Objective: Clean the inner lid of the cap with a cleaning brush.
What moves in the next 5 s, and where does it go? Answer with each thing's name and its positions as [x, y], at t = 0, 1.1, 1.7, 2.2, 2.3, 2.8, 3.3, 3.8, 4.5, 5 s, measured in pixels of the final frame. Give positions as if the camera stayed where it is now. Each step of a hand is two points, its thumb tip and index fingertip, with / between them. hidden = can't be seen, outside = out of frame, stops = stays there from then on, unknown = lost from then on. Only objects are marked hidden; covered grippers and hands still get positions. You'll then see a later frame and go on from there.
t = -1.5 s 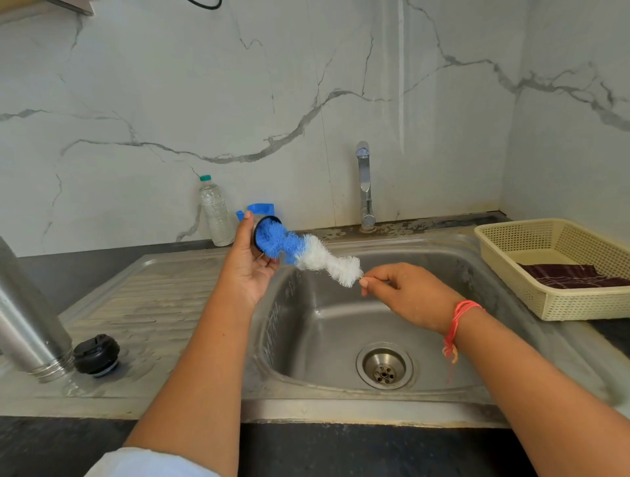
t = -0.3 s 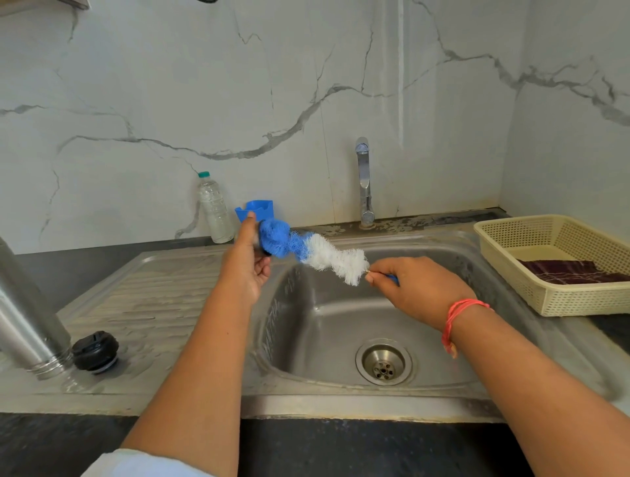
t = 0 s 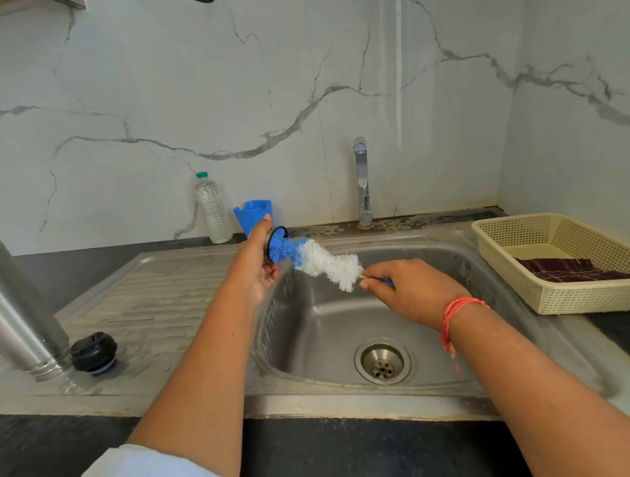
blue and white bottle brush: [337, 268] [348, 260] [351, 249] [358, 243] [358, 243] [352, 247] [348, 261] [347, 263] [344, 264] [336, 261]
small steel thermos cup lid: [273, 245] [274, 219] [263, 232] [280, 230] [285, 243] [292, 241] [289, 242] [274, 234] [275, 233] [294, 216]
left hand: [272, 218]/[280, 234] [269, 215]/[277, 216] [253, 217]/[261, 224] [264, 222]/[274, 227] [268, 225]/[278, 230] [286, 243]/[285, 232] [288, 238]/[288, 224] [279, 236]/[277, 222] [267, 225]/[274, 215] [273, 227]/[281, 215]
right hand: [363, 279]/[372, 298] [371, 270]/[367, 291] [375, 265]/[377, 283] [381, 256]/[378, 275] [382, 256]/[379, 275] [380, 260]/[376, 278] [372, 273]/[363, 289] [367, 274]/[364, 295] [365, 277]/[361, 298] [356, 274]/[353, 295]

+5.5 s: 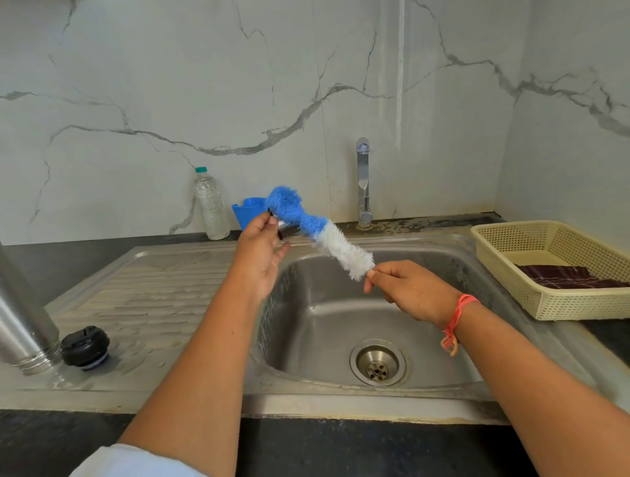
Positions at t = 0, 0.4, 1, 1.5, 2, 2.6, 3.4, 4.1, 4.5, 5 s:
blue and white bottle brush: [351, 257] [360, 255] [349, 255] [340, 259] [339, 256] [336, 256] [338, 266] [347, 259] [348, 258] [339, 261]
small steel thermos cup lid: [285, 226] [302, 230] [271, 208] [271, 205] [284, 211] [278, 211] [279, 231] [293, 226] [286, 220] [281, 215]
left hand: [277, 223]/[281, 212] [287, 226]/[298, 219] [260, 221]/[271, 215] [265, 215]/[271, 213] [291, 223]/[288, 214] [291, 224]/[287, 214] [277, 229]/[280, 223] [285, 227]/[288, 220] [275, 227]/[279, 223] [271, 224]/[282, 222]
right hand: [369, 268]/[367, 292] [376, 268]/[376, 290] [361, 272]/[371, 288] [349, 280]/[363, 291] [343, 278]/[363, 286] [342, 277]/[361, 284] [353, 277]/[365, 302] [358, 272]/[371, 295] [356, 273]/[369, 293] [347, 279]/[362, 295]

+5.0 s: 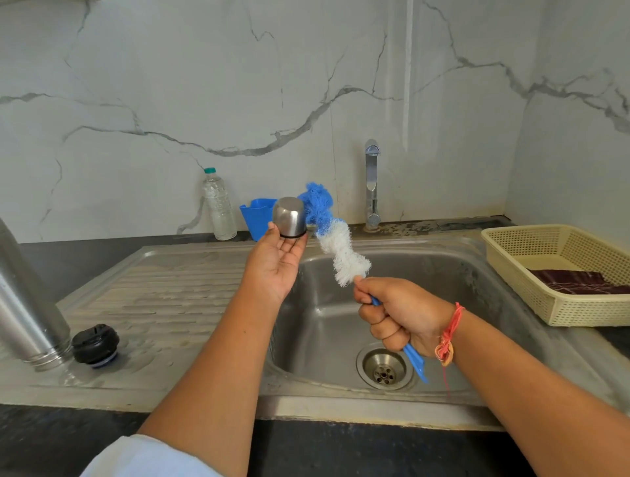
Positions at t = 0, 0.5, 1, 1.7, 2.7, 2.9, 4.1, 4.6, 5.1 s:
blue and white bottle brush: [348, 264] [339, 272] [346, 266] [347, 274] [350, 269] [350, 270] [357, 270] [358, 267] [345, 273]
small steel thermos cup lid: [289, 216] [300, 226] [288, 229] [281, 229] [287, 227] [286, 223] [296, 234] [319, 240] [303, 229]
left hand: [280, 225]/[290, 223] [292, 232]/[294, 227] [276, 232]/[281, 229] [272, 230]/[277, 228] [272, 230]/[281, 229] [273, 227]/[281, 226] [286, 233]/[291, 226] [316, 249]/[315, 233] [301, 233]/[303, 222]
right hand: [356, 281]/[372, 298] [350, 287]/[365, 309] [357, 280]/[373, 302] [358, 289]/[377, 310] [359, 287]/[378, 305] [360, 287]/[378, 304] [367, 287]/[383, 304] [367, 284]/[384, 303] [355, 287]/[370, 309]

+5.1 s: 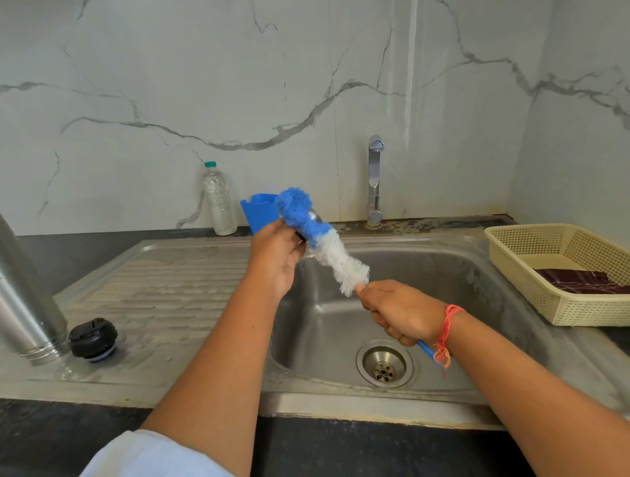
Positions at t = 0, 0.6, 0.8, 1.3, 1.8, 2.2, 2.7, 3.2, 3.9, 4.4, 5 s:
small steel thermos cup lid: [305, 224] [275, 212] [288, 220] [309, 246] [305, 244] [298, 238] [259, 231] [279, 232] [282, 243] [289, 233] [281, 241]
left hand: [302, 229]/[305, 217] [272, 225]/[278, 217] [279, 224]/[281, 216] [292, 226]/[305, 226] [291, 232]/[298, 230] [291, 232]/[292, 226] [261, 248]/[259, 238] [261, 233]/[265, 226] [281, 241]/[285, 235] [281, 243]/[279, 234] [271, 242]/[275, 237]
right hand: [357, 284]/[373, 306] [360, 282]/[375, 304] [364, 278]/[378, 301] [370, 282]/[384, 302] [361, 285]/[377, 306] [359, 285]/[376, 306] [358, 290]/[375, 311] [362, 291]/[380, 311] [355, 293]/[374, 315] [359, 282]/[378, 303] [356, 293]/[375, 313]

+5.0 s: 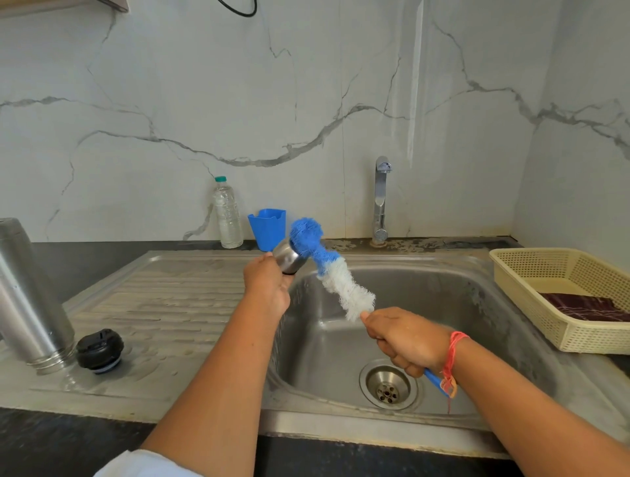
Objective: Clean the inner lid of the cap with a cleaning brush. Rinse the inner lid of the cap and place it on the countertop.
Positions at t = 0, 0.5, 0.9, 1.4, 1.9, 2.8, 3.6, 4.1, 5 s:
blue and white bottle brush: [352, 295] [370, 270] [342, 235] [284, 168] [269, 178] [278, 176] stops
small steel thermos cup lid: [288, 257] [281, 252] [265, 253] [262, 255] [261, 251] [262, 251] [361, 258] [386, 252] [381, 252]
left hand: [279, 258]/[283, 252] [265, 243]/[275, 243] [260, 229]/[260, 237] [252, 240]/[256, 249] [252, 239]/[266, 244] [252, 240]/[266, 250] [361, 245]/[355, 255] [389, 245]/[384, 250] [354, 235]/[359, 226]
right hand: [362, 311]/[382, 332] [387, 297]/[386, 310] [383, 251]/[373, 245] [307, 149]/[304, 153] [280, 154]/[278, 164] [297, 177]/[273, 167] [383, 230]/[380, 228] [390, 239]/[379, 262] [369, 262]/[381, 257]

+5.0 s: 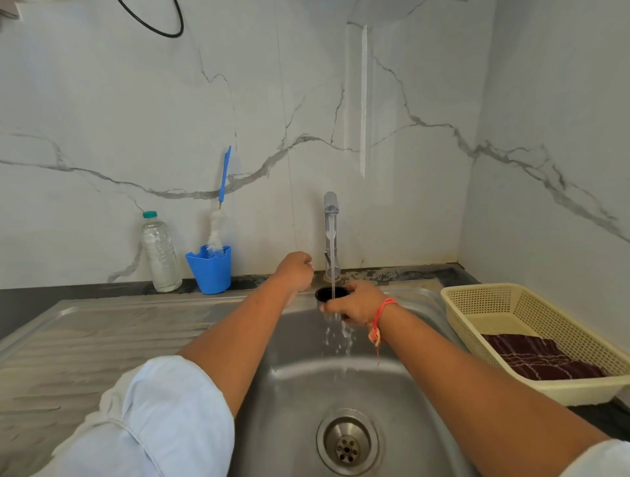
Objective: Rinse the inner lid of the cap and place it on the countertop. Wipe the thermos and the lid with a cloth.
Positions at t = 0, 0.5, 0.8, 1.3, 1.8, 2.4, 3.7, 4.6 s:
small steel thermos cup lid: [333, 298] [326, 301] [342, 299] [342, 310] [275, 326] outside outside outside
stainless steel thermos bottle: outside outside outside outside outside outside outside [214, 315]
left hand: [304, 275]/[310, 262] [310, 267]/[317, 259] [320, 267]/[337, 263] [317, 285]/[328, 268] [287, 338]/[279, 311] outside/[101, 421] outside [220, 269]/[208, 256]
right hand: [321, 309]/[333, 300] [318, 297]/[328, 296] [329, 305]/[338, 288] [331, 318]/[329, 291] [263, 357]/[284, 300] [168, 424]/[191, 385] [137, 417]/[155, 402] [219, 373]/[252, 290]

